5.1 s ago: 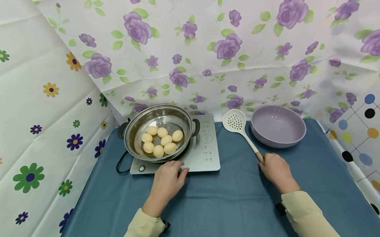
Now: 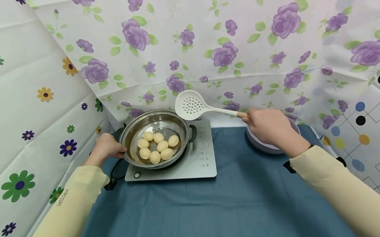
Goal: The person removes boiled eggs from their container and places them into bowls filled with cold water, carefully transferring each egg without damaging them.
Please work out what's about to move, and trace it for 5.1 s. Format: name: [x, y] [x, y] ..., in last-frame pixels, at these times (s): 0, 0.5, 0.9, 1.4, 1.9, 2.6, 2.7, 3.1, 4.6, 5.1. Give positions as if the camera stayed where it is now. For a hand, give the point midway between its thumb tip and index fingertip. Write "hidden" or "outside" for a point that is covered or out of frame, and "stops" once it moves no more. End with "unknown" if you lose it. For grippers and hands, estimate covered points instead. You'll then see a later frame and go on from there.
white slotted spoon: [207, 109] [186, 112] [178, 114] [177, 118] [176, 125] [170, 133] [170, 134] [170, 138] [174, 135] [176, 132]
boiled egg: [159, 138] [159, 138] [159, 138] [159, 138] [157, 142] [150, 148] [150, 149] [148, 150] [154, 139] [155, 135]
right hand: [244, 123] [223, 119] [211, 118] [202, 121] [200, 127] [195, 132] [196, 133] [194, 135] [199, 135] [203, 133]

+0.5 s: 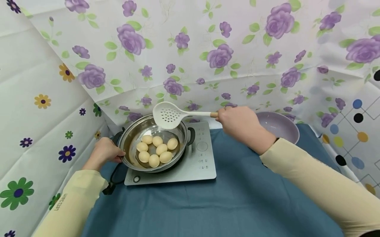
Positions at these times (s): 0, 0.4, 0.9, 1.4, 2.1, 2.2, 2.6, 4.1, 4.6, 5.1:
white slotted spoon: [183, 114] [175, 117] [174, 121] [173, 128] [167, 135] [167, 136] [168, 141] [172, 137] [173, 134] [175, 126]
boiled egg: [157, 141] [157, 141] [157, 141] [155, 145] [149, 151] [148, 152] [146, 153] [152, 142] [154, 137] [163, 129]
right hand: [219, 120] [208, 119] [199, 123] [197, 129] [193, 134] [193, 135] [192, 137] [197, 137] [201, 135] [205, 128]

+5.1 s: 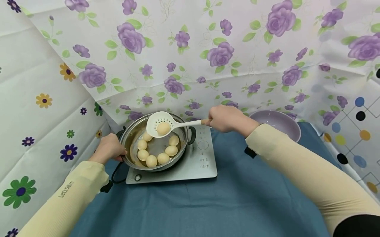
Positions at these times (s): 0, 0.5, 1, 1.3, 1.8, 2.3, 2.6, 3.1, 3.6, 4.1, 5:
white slotted spoon: [176, 125] [180, 122] [187, 120] [197, 116] [220, 110] [240, 109] [253, 111] [276, 110] [288, 115] [290, 118] [289, 124]
boiled egg: [163, 128] [166, 125] [172, 123] [182, 118] [205, 111] [224, 109] [238, 110] [261, 107] [271, 113] [273, 116] [273, 124]
right hand: [205, 127] [211, 124] [221, 122] [231, 119] [256, 117] [277, 120] [291, 123] [313, 126] [325, 132] [327, 134] [326, 140]

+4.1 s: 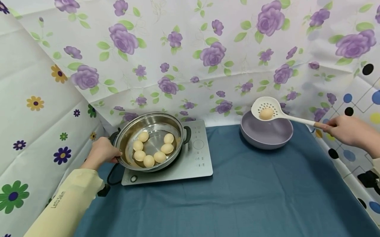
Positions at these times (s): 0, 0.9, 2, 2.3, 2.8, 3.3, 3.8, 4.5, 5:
white slotted spoon: [282, 115] [281, 121] [281, 122] [282, 121] [283, 120] [282, 119] [277, 118] [251, 113] [213, 108]
boiled egg: [266, 114] [266, 122] [266, 125] [267, 124] [258, 137] stops
right hand: [317, 131] [316, 136] [318, 136] [319, 136] [319, 134] [320, 134] [314, 134] [288, 127] [247, 118]

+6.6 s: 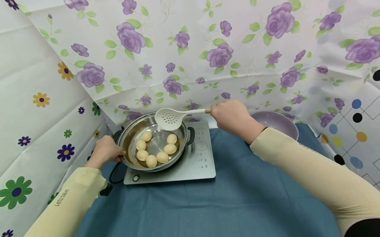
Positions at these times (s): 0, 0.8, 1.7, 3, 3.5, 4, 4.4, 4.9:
white slotted spoon: [183, 114] [177, 120] [177, 131] [179, 141] [178, 141] [174, 140] [171, 142] [176, 146]
boiled egg: [172, 139] [172, 139] [172, 151] [166, 159] [159, 160] [154, 161] [153, 160] [154, 158]
right hand: [215, 114] [202, 119] [206, 124] [207, 130] [207, 131] [204, 131] [203, 131] [205, 135]

